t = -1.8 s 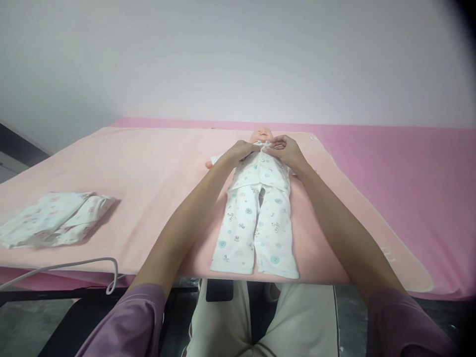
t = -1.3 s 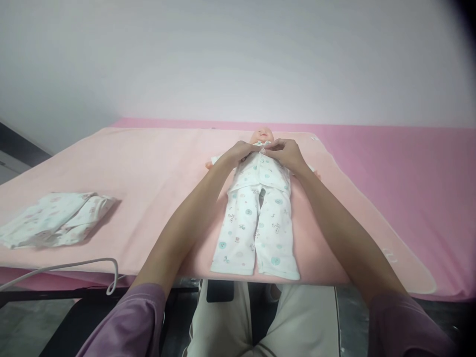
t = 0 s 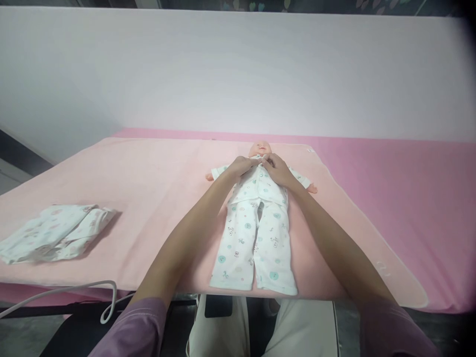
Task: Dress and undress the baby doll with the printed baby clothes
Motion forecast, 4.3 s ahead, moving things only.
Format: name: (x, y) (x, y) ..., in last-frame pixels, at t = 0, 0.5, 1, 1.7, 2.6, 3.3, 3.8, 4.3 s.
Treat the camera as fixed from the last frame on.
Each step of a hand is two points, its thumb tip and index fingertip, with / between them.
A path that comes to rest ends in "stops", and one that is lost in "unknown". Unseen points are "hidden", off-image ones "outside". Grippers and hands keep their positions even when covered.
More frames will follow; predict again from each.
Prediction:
left hand: (267, 161)/(257, 165) (266, 161)/(254, 167) (258, 161)/(255, 158) (260, 153)/(262, 154) (261, 152)/(258, 152) (258, 155)/(253, 154) (258, 168)/(261, 166) (261, 169)/(260, 167)
right hand: (260, 159)/(265, 165) (262, 159)/(266, 164) (270, 159)/(271, 157) (260, 155)/(265, 153) (261, 157)/(265, 153) (266, 155)/(270, 154) (269, 170)/(263, 168) (261, 166)/(260, 167)

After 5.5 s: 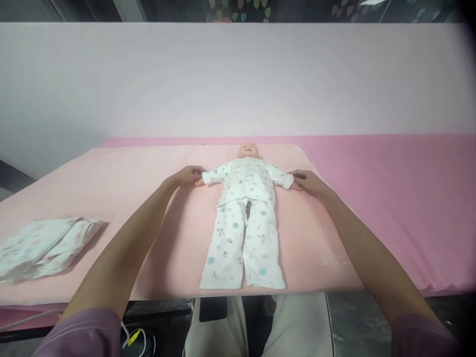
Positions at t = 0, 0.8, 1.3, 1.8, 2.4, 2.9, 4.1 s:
black smartphone: (213, 308) (213, 308) (213, 308) (213, 308) (223, 309) (238, 334) (261, 333)
left hand: (205, 178)/(207, 176) (211, 184)/(206, 186) (202, 183)/(199, 184) (190, 342)/(195, 332) (214, 308)/(212, 303) (220, 338)/(232, 323) outside
right hand: (291, 180)/(286, 177) (288, 180)/(293, 187) (291, 183)/(295, 185) (258, 342)/(259, 340) (216, 321)/(233, 289) outside/(250, 322) outside/(261, 322)

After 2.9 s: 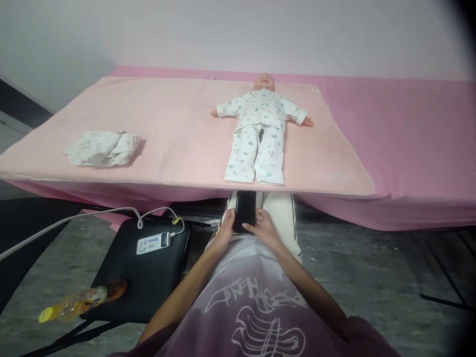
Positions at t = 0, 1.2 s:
black smartphone: (245, 212) (260, 214)
left hand: (234, 210)/(241, 210) (273, 247)/(264, 238)
right hand: (241, 226)/(252, 212) (261, 233)/(260, 210)

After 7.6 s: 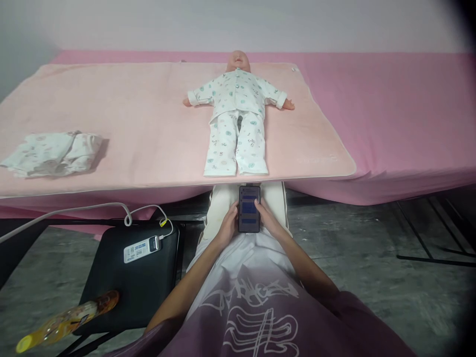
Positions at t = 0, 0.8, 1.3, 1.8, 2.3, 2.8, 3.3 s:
left hand: (237, 206)/(244, 199) (235, 203)/(250, 204) stops

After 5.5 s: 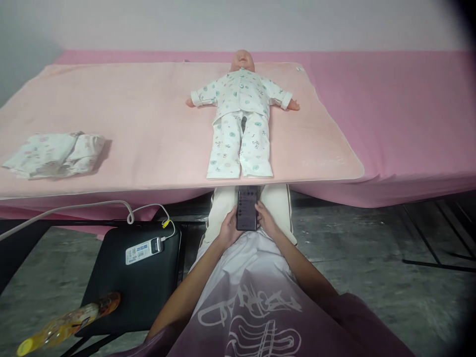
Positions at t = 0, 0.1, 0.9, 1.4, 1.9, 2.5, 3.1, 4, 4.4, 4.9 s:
right hand: (253, 206)/(247, 203) (250, 212)/(249, 201) (251, 214)/(249, 200) (246, 222)/(249, 200) (253, 219)/(249, 199) (250, 221)/(248, 197) (249, 222)/(248, 197) (248, 214)/(248, 198) (249, 219)/(247, 199) (246, 220)/(247, 199)

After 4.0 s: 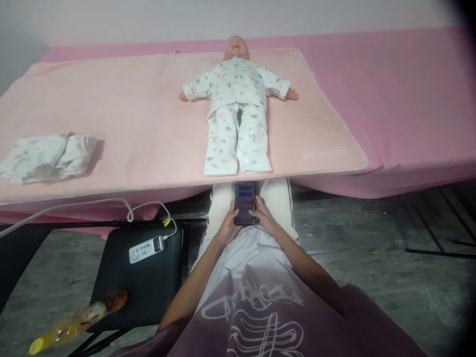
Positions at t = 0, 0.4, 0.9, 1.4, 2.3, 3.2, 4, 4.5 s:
right hand: (248, 210)/(247, 194) (249, 215)/(247, 195) (246, 216)/(247, 195) (249, 212)/(248, 193) (249, 211)/(247, 194) (242, 220)/(249, 194) (250, 214)/(248, 192) (249, 216)/(247, 193)

